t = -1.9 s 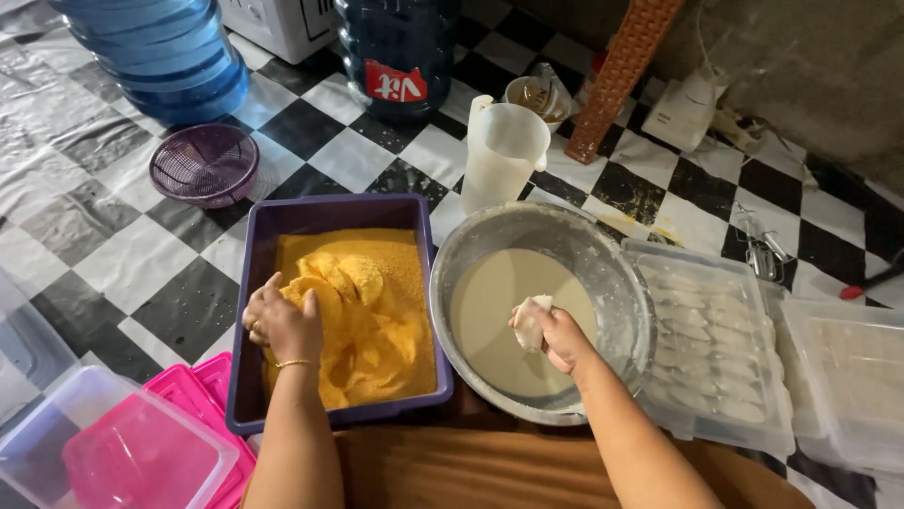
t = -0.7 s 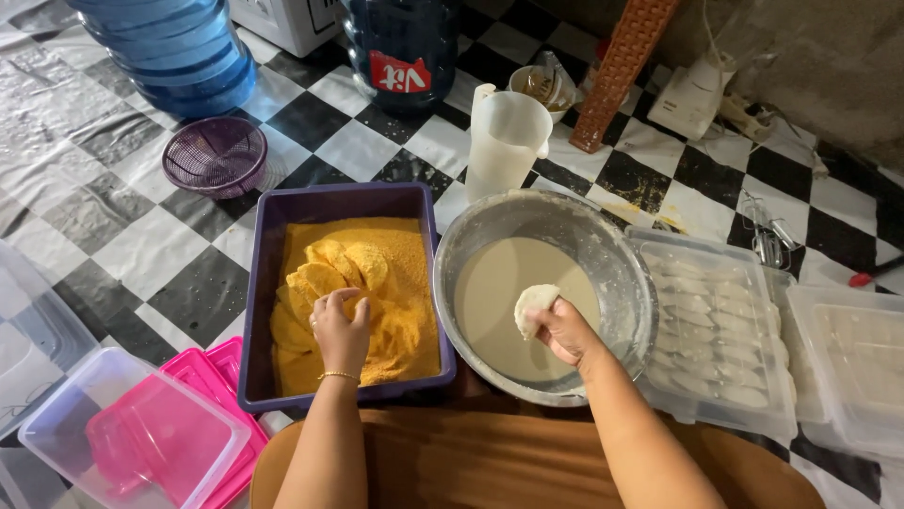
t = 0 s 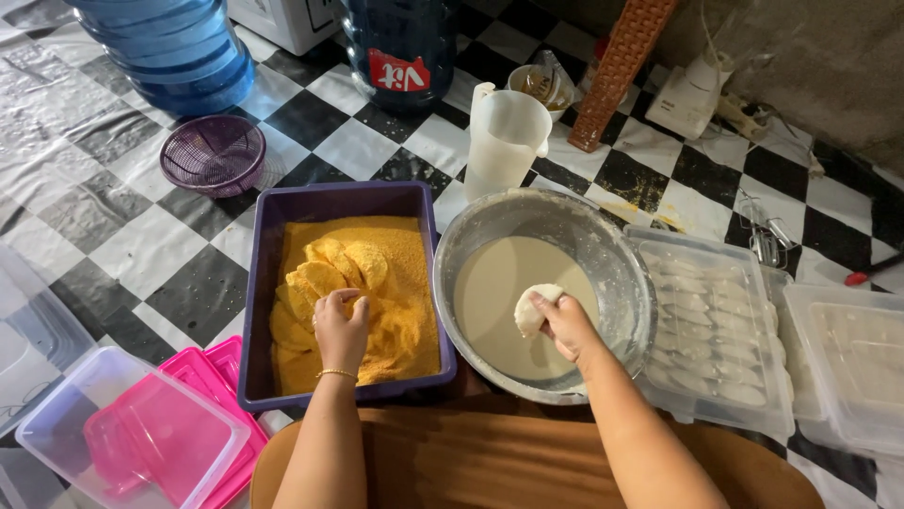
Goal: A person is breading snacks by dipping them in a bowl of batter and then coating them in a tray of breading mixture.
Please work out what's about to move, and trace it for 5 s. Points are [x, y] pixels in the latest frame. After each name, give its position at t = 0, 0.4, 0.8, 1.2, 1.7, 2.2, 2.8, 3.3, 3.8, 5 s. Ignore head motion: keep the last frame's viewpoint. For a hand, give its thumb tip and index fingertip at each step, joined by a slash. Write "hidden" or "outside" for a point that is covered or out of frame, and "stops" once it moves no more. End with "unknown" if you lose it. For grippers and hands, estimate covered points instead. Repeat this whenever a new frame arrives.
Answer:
half-moon dumpling snack: [534, 307] [599, 283] [547, 290] [503, 281] [568, 314] [578, 308] [575, 308] [556, 323] [540, 337] [536, 339]
left hand: [367, 302]/[359, 296] [368, 301]/[360, 297] [387, 324]/[369, 328] [385, 323]/[368, 330] [389, 326]/[372, 324] [364, 322]/[367, 315] [385, 327]/[361, 331] [544, 334]/[532, 317] [551, 353]/[540, 328] [548, 354]/[534, 331]
right hand: [530, 293]/[533, 290] [579, 275]/[588, 273] [538, 309]/[544, 287] [492, 262]/[485, 273] [575, 306]/[565, 289] [593, 299]/[589, 302] [587, 298]/[587, 300] [566, 310]/[564, 309] [559, 342]/[554, 332] [563, 350]/[558, 341]

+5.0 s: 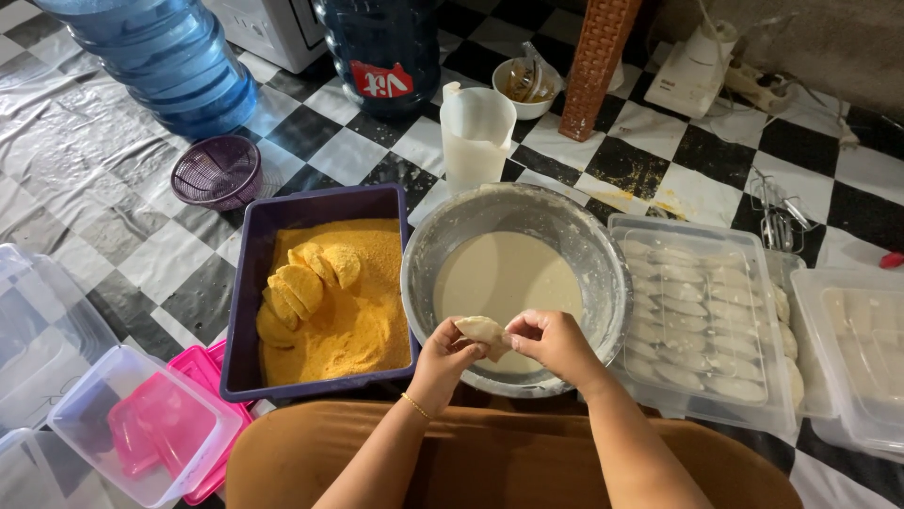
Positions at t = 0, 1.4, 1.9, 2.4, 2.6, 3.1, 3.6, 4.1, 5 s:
left hand: [491, 348]/[479, 325] [491, 352]/[477, 332] [495, 356]/[484, 338] [498, 358]/[491, 338] [496, 358]/[490, 338] [498, 358]/[494, 338] [497, 360]/[496, 339] [485, 345]/[476, 322] [482, 342]/[469, 321]
right hand: [509, 344]/[505, 334] [512, 344]/[514, 337] [506, 349]/[505, 341] [501, 349]/[502, 343] [503, 343]/[505, 339] [498, 349]/[499, 346] [494, 348]/[499, 337] [519, 325]/[507, 317] [503, 336]/[503, 329]

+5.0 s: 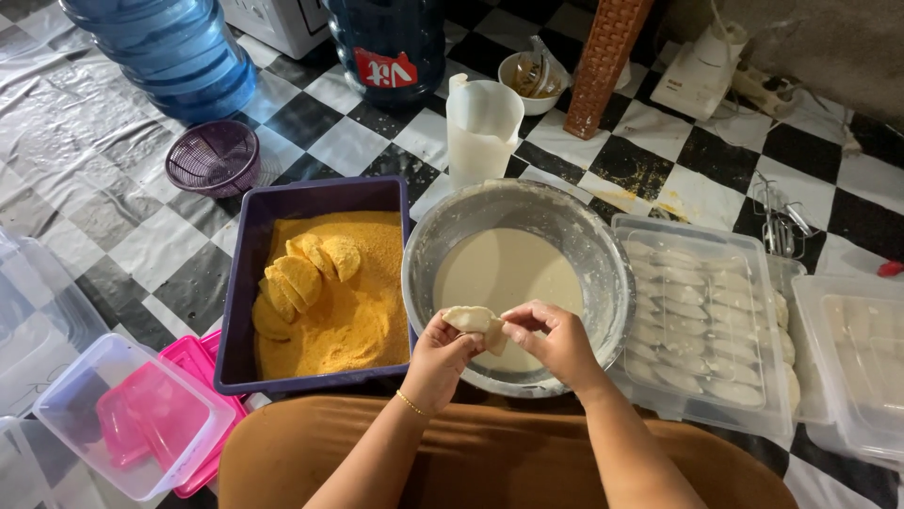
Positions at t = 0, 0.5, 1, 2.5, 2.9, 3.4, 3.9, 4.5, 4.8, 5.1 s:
left hand: [482, 338]/[469, 315] [481, 333]/[466, 310] [478, 328]/[461, 308] [482, 332]/[464, 314] [478, 330]/[460, 312] [483, 334]/[466, 314] [475, 329]/[457, 308] [472, 326]/[455, 306] [469, 327]/[456, 305] [460, 320]/[459, 301]
right hand: [503, 332]/[504, 324] [503, 341]/[501, 325] [502, 327]/[494, 328] [499, 337]/[498, 332] [505, 325]/[494, 326] [493, 334]/[498, 328] [516, 323]/[498, 311] [494, 342]/[492, 332] [511, 324]/[500, 294] [468, 322]/[461, 304]

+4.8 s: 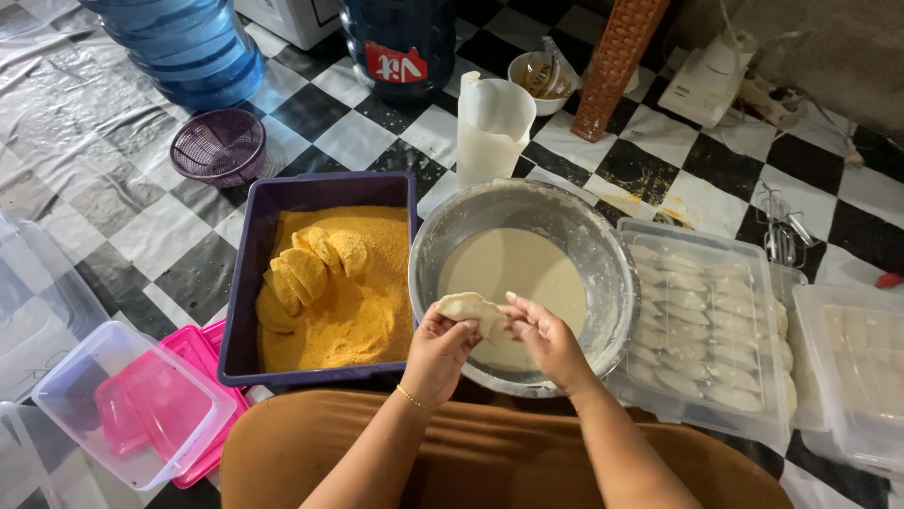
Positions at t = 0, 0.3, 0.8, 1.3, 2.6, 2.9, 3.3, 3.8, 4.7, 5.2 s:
half-moon dumpling snack: [473, 311] [478, 320] [380, 315] [376, 324] [398, 301] [370, 299] [381, 317] [384, 296] [388, 276] [388, 276]
yellow breaded half-moon snack: [301, 270] [301, 270] [301, 270] [301, 270] [301, 270] [301, 270] [301, 270] [301, 270] [299, 269] [327, 269]
left hand: [476, 327]/[463, 305] [467, 320]/[466, 300] [361, 320]/[346, 332] [348, 289]/[356, 305] [408, 313]/[393, 317] [384, 305]/[369, 310] [351, 299]/[339, 315] [390, 312]/[382, 305] [318, 278]/[302, 262] [343, 277]/[321, 258]
right hand: [517, 325]/[507, 295] [476, 321]/[469, 304] [368, 311]/[370, 292] [481, 301]/[480, 297] [535, 335]/[532, 325] [535, 334]/[532, 325] [532, 336]/[530, 326] [532, 339]/[529, 331] [532, 336]/[532, 328] [522, 329]/[524, 305]

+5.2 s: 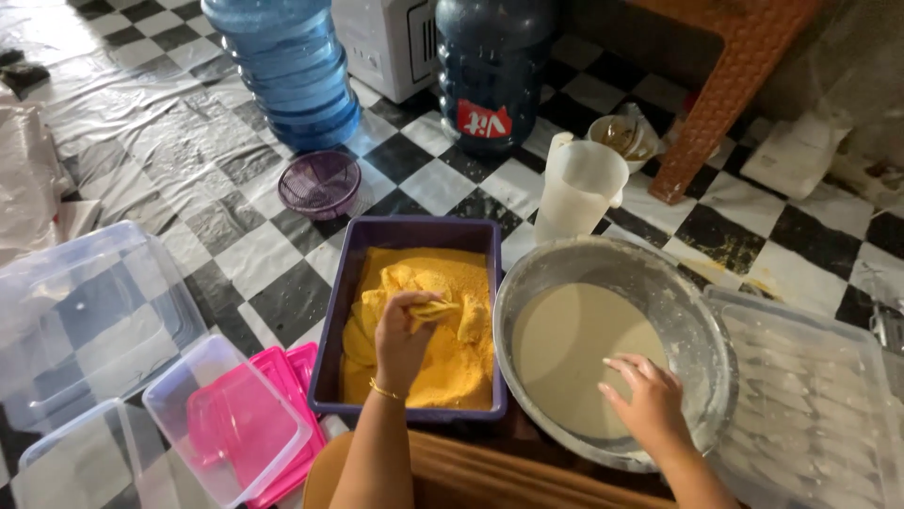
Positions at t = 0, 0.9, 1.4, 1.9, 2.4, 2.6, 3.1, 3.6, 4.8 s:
yellow breaded half-moon snack: [432, 310] [447, 320] [452, 321] [457, 323] [455, 325] [455, 321] [456, 325] [461, 326] [450, 310]
left hand: [443, 318]/[427, 299] [469, 338]/[449, 295] [471, 334]/[469, 306] [463, 331]/[468, 302] [465, 334]/[470, 307] [462, 333]/[467, 308] [465, 336]/[468, 313] [468, 339]/[468, 317] [445, 314]/[453, 302]
right hand: [606, 389]/[609, 365] [460, 322]/[466, 320] [463, 331]/[466, 306] [467, 323]/[474, 319] [461, 327]/[467, 324] [461, 330]/[466, 320] [455, 328]/[462, 323] [452, 328]/[458, 326] [477, 315]/[475, 306]

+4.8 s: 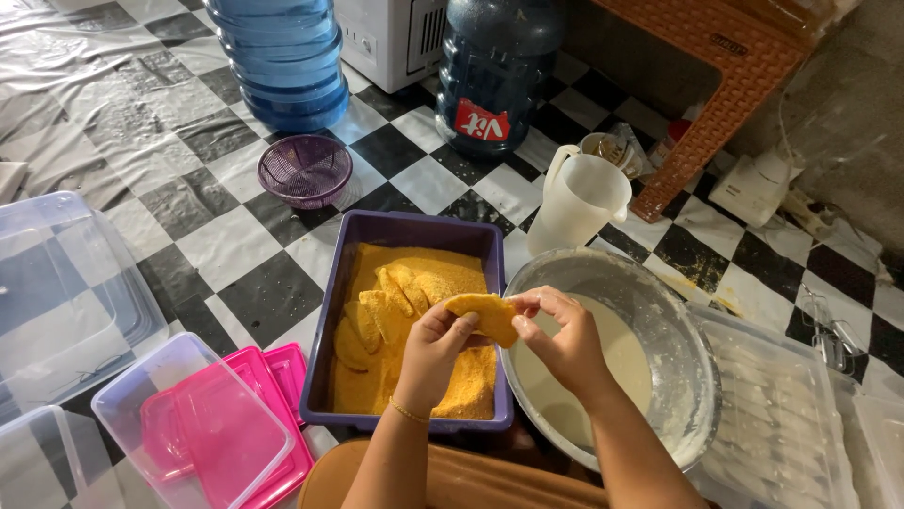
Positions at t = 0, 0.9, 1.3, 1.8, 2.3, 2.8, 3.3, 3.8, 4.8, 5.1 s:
yellow breaded half-moon snack: [483, 314] [489, 320] [489, 320] [486, 326] [493, 339] [491, 337] [492, 332] [490, 329] [496, 333] [494, 336]
left hand: [473, 317]/[479, 306] [484, 327]/[487, 303] [477, 324]/[482, 302] [477, 333]/[482, 315] [499, 347]/[504, 328] [492, 348]/[497, 326] [493, 345]/[496, 322] [494, 344]/[498, 321] [497, 348]/[503, 322] [498, 348]/[506, 323]
right hand: [513, 320]/[508, 311] [512, 325]/[514, 316] [524, 326]/[512, 309] [517, 347]/[525, 321] [511, 350]/[514, 347] [511, 364]/[518, 335] [510, 345]/[517, 342] [508, 346]/[513, 339] [510, 345]/[514, 338] [505, 358]/[519, 336]

